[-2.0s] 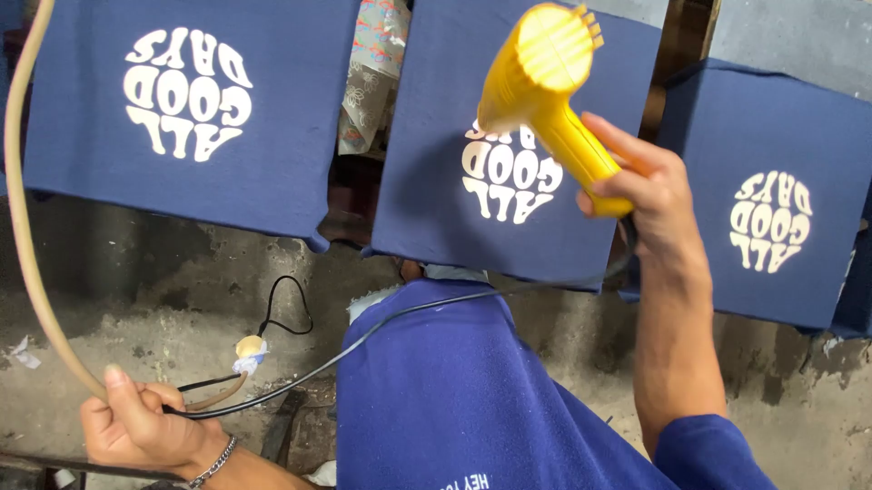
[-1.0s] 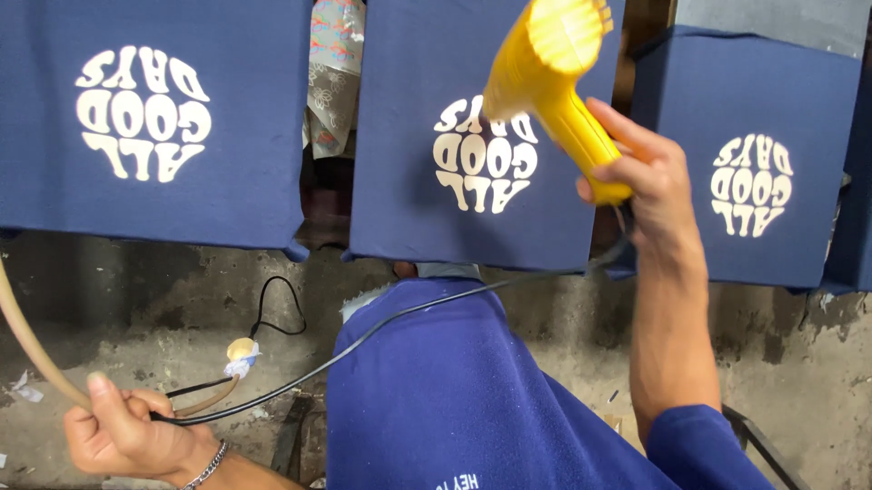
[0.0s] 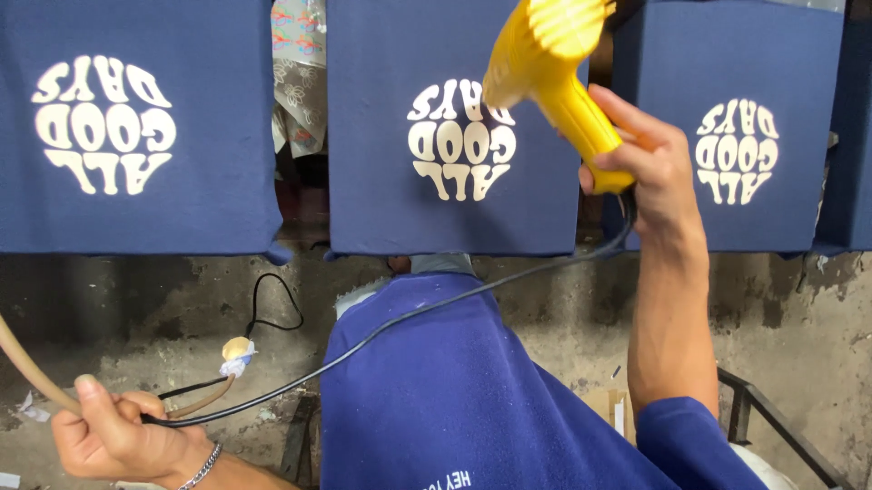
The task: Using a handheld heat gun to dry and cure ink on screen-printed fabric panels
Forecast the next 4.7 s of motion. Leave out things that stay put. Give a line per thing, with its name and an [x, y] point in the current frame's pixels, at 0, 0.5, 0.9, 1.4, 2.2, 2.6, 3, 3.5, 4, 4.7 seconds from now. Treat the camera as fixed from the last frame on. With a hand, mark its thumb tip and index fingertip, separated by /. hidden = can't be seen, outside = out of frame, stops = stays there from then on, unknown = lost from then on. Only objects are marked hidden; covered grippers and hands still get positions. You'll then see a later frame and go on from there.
yellow heat gun: [550, 71] [488, 57] [570, 97] [205, 122] outside outside outside outside outside outside
beige extension cable with socket: [34, 373] [26, 385] outside outside outside outside outside outside outside outside
left hand: [80, 380]/[113, 428] [75, 390]/[112, 433] [58, 401]/[94, 444] outside outside outside outside outside outside outside
right hand: [596, 162]/[586, 88] [540, 155]/[524, 79] [626, 193]/[618, 122] [293, 218]/[270, 140] outside outside outside outside outside outside/[12, 179]

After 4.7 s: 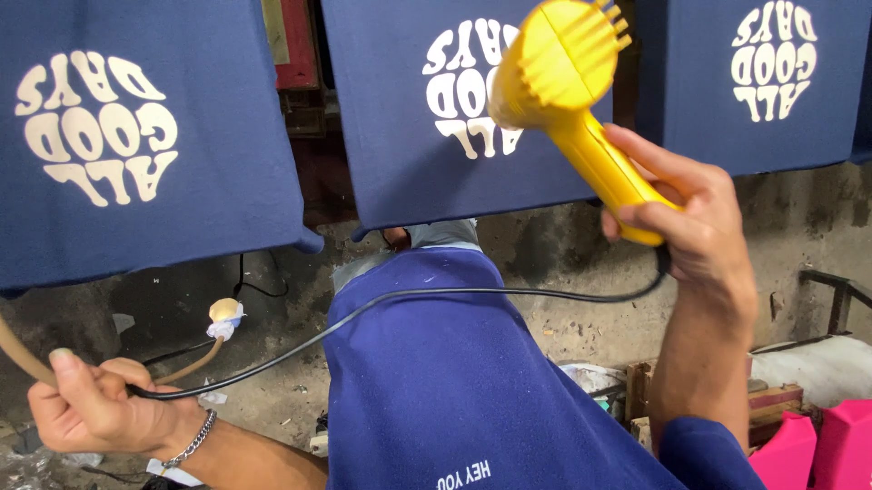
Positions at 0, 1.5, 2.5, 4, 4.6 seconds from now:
yellow heat gun: [565, 106] [597, 133] [619, 116] [480, 35] [516, 50]
beige extension cable with socket: [19, 351] [23, 311] [49, 344] [14, 331] [19, 303]
left hand: [59, 358]/[92, 404] [69, 322]/[96, 372] [79, 337]/[105, 385] [87, 379]/[126, 422] [91, 357]/[127, 407]
right hand: [621, 215]/[605, 132] [657, 236]/[640, 159] [662, 214]/[661, 143] [547, 136]/[533, 57] [584, 147]/[567, 68]

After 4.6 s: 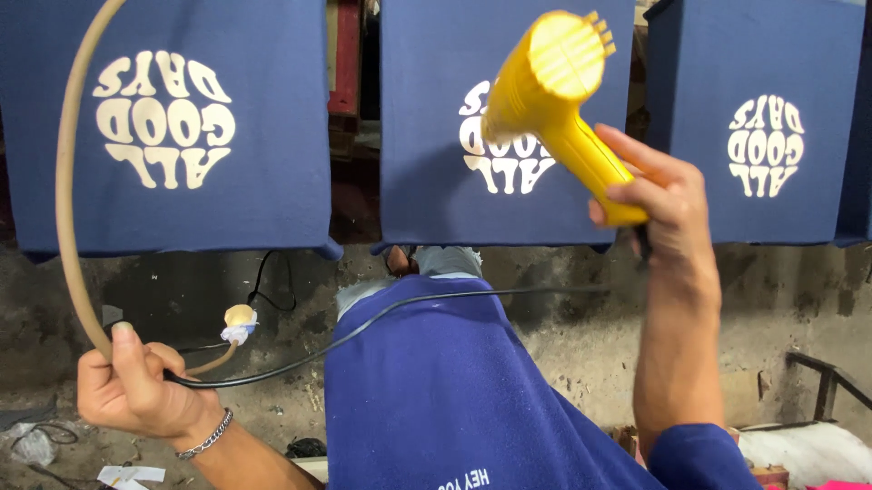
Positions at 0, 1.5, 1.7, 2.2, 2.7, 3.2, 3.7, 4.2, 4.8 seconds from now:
yellow heat gun: [556, 106] [618, 100] [603, 104] [649, 125] [644, 114] [645, 79] [626, 54] [647, 51] [599, 46]
beige extension cable with socket: [69, 265] [119, 250] [148, 260] [179, 262] [210, 266] [208, 303] [213, 309] [204, 309] [213, 314]
left hand: [120, 328]/[141, 383] [166, 309]/[186, 360] [194, 311]/[216, 362] [230, 311]/[249, 367] [258, 314]/[277, 364] [257, 348]/[287, 388] [266, 352]/[295, 392] [255, 355]/[285, 395] [264, 355]/[294, 392]
right hand: [608, 193]/[596, 127] [655, 191]/[651, 129] [655, 187]/[640, 129] [717, 202]/[692, 147] [710, 184]/[687, 132] [723, 153]/[696, 97] [701, 126]/[669, 70] [719, 124]/[693, 67] [664, 116]/[639, 58]

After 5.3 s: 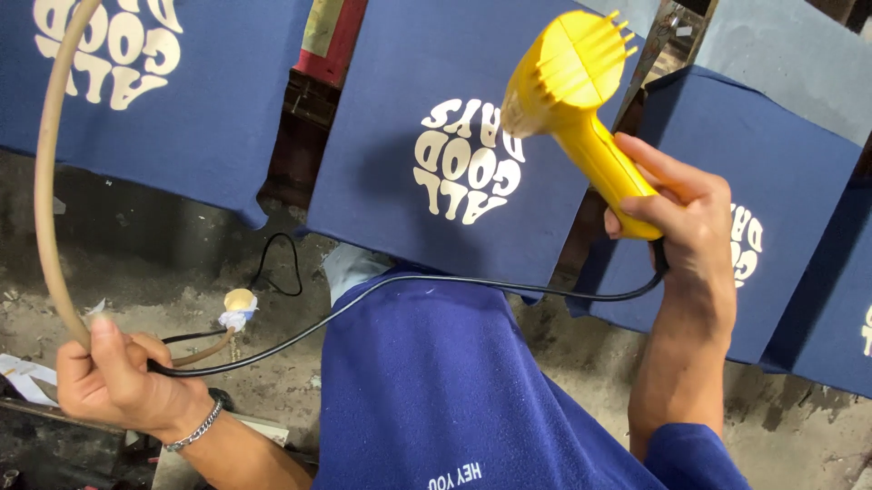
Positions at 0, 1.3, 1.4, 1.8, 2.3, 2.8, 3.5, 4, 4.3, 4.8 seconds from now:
yellow heat gun: [572, 109] [493, 131] [501, 121] [515, 142] [478, 112] [501, 91] [511, 34] [266, 23] [28, 5] outside
beige extension cable with socket: [49, 259] [57, 273] [53, 273] [56, 275] [53, 284] [51, 297] outside outside outside outside
left hand: [99, 316]/[123, 368] [106, 325]/[133, 368] [100, 324]/[129, 367] [100, 327]/[128, 368] [97, 334]/[123, 385] [98, 343]/[125, 392] outside/[33, 414] outside outside outside
right hand: [624, 205]/[615, 138] [560, 218]/[543, 156] [565, 211]/[551, 148] [583, 227]/[566, 165] [548, 192]/[529, 131] [563, 183]/[554, 119] [569, 166]/[540, 95] [280, 178]/[288, 104] [35, 139]/[70, 66] outside/[3, 75]

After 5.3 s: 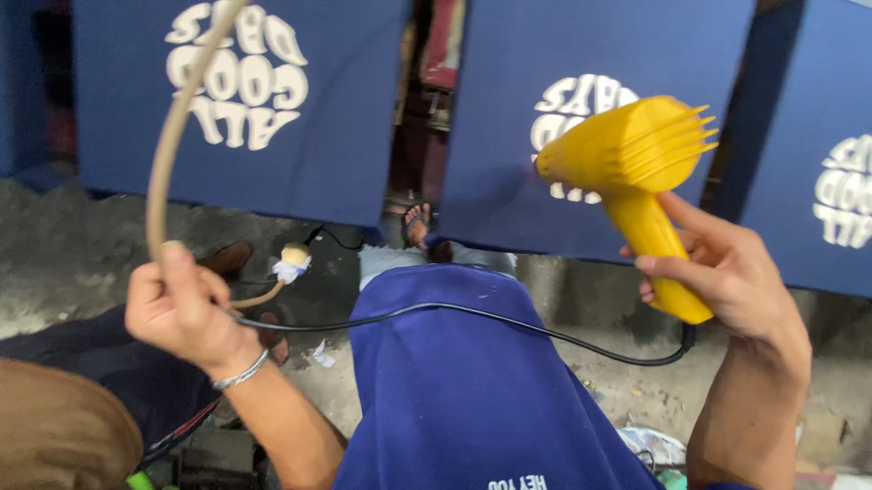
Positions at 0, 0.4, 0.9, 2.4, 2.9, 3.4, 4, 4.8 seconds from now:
yellow heat gun: [638, 174] [632, 160] [644, 184] [657, 181] [672, 202] [669, 185] [691, 225] [710, 190]
beige extension cable with socket: [158, 191] [143, 192] [122, 191] [252, 284] [255, 286] [150, 141] [163, 123] [171, 113]
left hand: [174, 246]/[194, 285] [157, 252]/[180, 289] [140, 254]/[168, 298] [171, 205]/[187, 244] [238, 290]/[176, 218] [165, 213]/[177, 269] [174, 194]/[184, 237] [178, 188]/[181, 241]
right hand: [641, 267]/[638, 192] [642, 256]/[641, 185] [652, 280]/[648, 199] [646, 276]/[664, 193] [666, 292]/[680, 209] [664, 274]/[677, 197] [687, 313]/[697, 241] [691, 264]/[711, 200]

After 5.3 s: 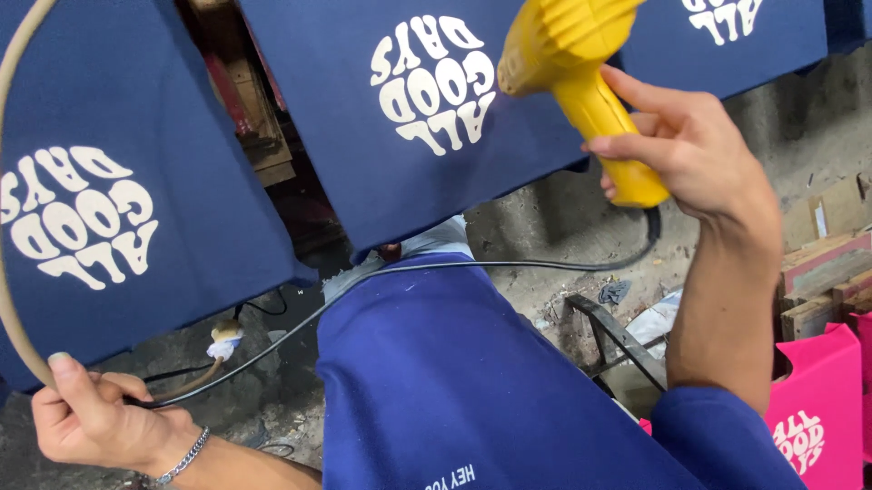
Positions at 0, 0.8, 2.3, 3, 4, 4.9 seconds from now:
yellow heat gun: [572, 65] [451, 63] [457, 61] [491, 38] [533, 10] outside
beige extension cable with socket: [11, 320] outside [36, 350] [116, 359] [213, 354] [222, 332]
left hand: [59, 356]/[103, 397] [58, 382]/[99, 423] [88, 391]/[130, 428] [165, 395]/[212, 426] [258, 380]/[304, 408] [268, 360]/[314, 389]
right hand: [591, 147]/[588, 75] [493, 147]/[474, 62] [517, 130]/[486, 61] [559, 95]/[517, 37] [616, 52]/outside [617, 39]/outside

